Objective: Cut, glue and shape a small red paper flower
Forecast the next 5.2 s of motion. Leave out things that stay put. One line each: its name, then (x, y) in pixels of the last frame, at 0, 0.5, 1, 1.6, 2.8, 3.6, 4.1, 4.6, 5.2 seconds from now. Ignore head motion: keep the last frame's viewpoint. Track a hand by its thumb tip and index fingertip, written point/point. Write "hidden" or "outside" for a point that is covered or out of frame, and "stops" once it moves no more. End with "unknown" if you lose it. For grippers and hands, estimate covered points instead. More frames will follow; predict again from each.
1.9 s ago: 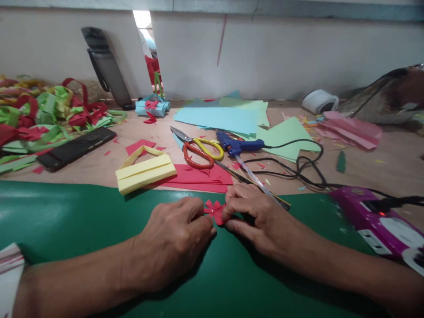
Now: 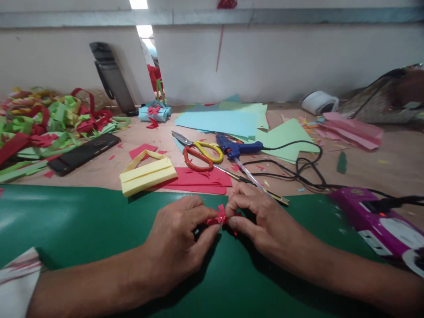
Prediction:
left hand: (216, 222)/(220, 224) (214, 220)/(214, 225) (218, 228)/(214, 235) (218, 230)/(216, 237) (218, 231)/(220, 235) (221, 233)/(220, 237) (222, 232)/(221, 236) (221, 234)/(219, 238) (221, 234)/(218, 238)
right hand: (229, 215)/(231, 226) (240, 214)/(244, 227) (233, 213)/(241, 225) (236, 215)/(239, 226) (232, 219)/(237, 231) (234, 216)/(242, 229) (234, 216)/(242, 229) (235, 216)/(243, 229) (234, 218)/(232, 225)

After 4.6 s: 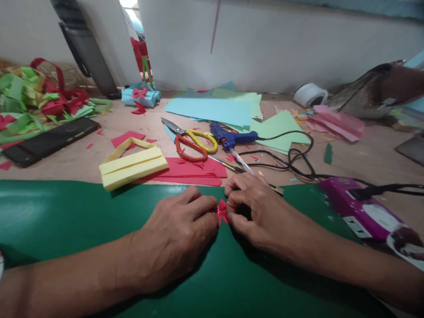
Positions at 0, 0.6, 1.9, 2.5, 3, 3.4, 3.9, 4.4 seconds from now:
left hand: (217, 227)/(214, 231) (217, 227)/(214, 231) (216, 225)/(217, 228) (215, 215)/(221, 214) (206, 204)/(221, 215) stops
right hand: (231, 208)/(239, 220) (230, 210)/(228, 217) (233, 200)/(229, 215) (239, 203)/(225, 217) (241, 200)/(224, 216) (234, 203)/(234, 213) (229, 210)/(238, 221) (225, 207)/(234, 218)

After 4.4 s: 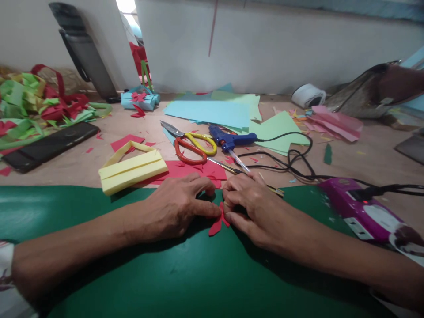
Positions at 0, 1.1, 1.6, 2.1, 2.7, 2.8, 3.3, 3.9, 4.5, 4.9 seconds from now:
left hand: (206, 209)/(218, 218) (201, 204)/(218, 214) (197, 210)/(215, 221) (197, 220)/(209, 227) (203, 215)/(213, 217) (198, 211)/(216, 213) (200, 219)/(215, 219) (204, 221)/(216, 219) (204, 219)/(211, 222) (205, 222)/(212, 221)
right hand: (225, 210)/(234, 220) (230, 208)/(235, 222) (226, 205)/(233, 218) (236, 201)/(225, 206) (233, 205)/(215, 213) (233, 205)/(214, 213) (225, 237)/(226, 235) (216, 248)/(224, 235) (224, 218)/(228, 234) (226, 213)/(228, 231)

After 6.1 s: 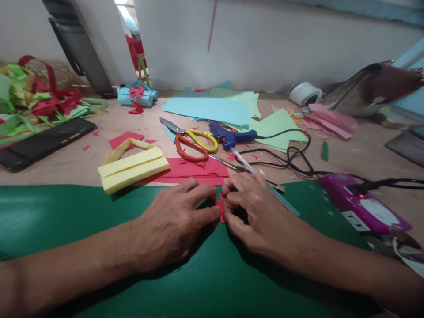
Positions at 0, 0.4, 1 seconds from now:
left hand: (210, 219)/(220, 217) (210, 227)/(219, 228) (219, 243)/(226, 232)

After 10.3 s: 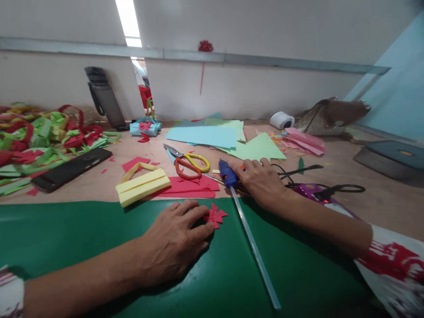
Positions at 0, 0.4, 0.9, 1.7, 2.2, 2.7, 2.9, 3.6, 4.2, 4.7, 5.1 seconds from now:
red paper flower: (215, 216) (215, 215) (215, 217) (215, 217) (206, 186) (208, 188) (209, 189) (178, 168) (178, 169) (182, 172) (191, 184)
blue hot glue gun: (230, 175) (241, 175) stops
scissors with red and yellow handles: (187, 161) (187, 161) (187, 161) (187, 161) (187, 161) (187, 161) (187, 161) (187, 161) (182, 155) (206, 116) (263, 183)
left hand: (208, 241)/(216, 231) (207, 241)/(216, 228) (208, 245)/(216, 228) (207, 244)/(215, 227) (190, 187)/(189, 185) (218, 194)/(216, 192) (217, 197)/(215, 195) (184, 177)/(178, 174) (183, 177)/(177, 178) (188, 180)/(182, 184) (193, 194)/(185, 196)
right hand: (241, 173)/(232, 163) (233, 185)/(229, 189) (217, 205)/(211, 210) (221, 208)/(219, 216) (215, 183)/(218, 188) (212, 182)/(215, 186) (214, 182)/(216, 187) (215, 145)/(210, 141) (182, 160)/(184, 156) (190, 114)/(193, 122) (259, 200)/(245, 185)

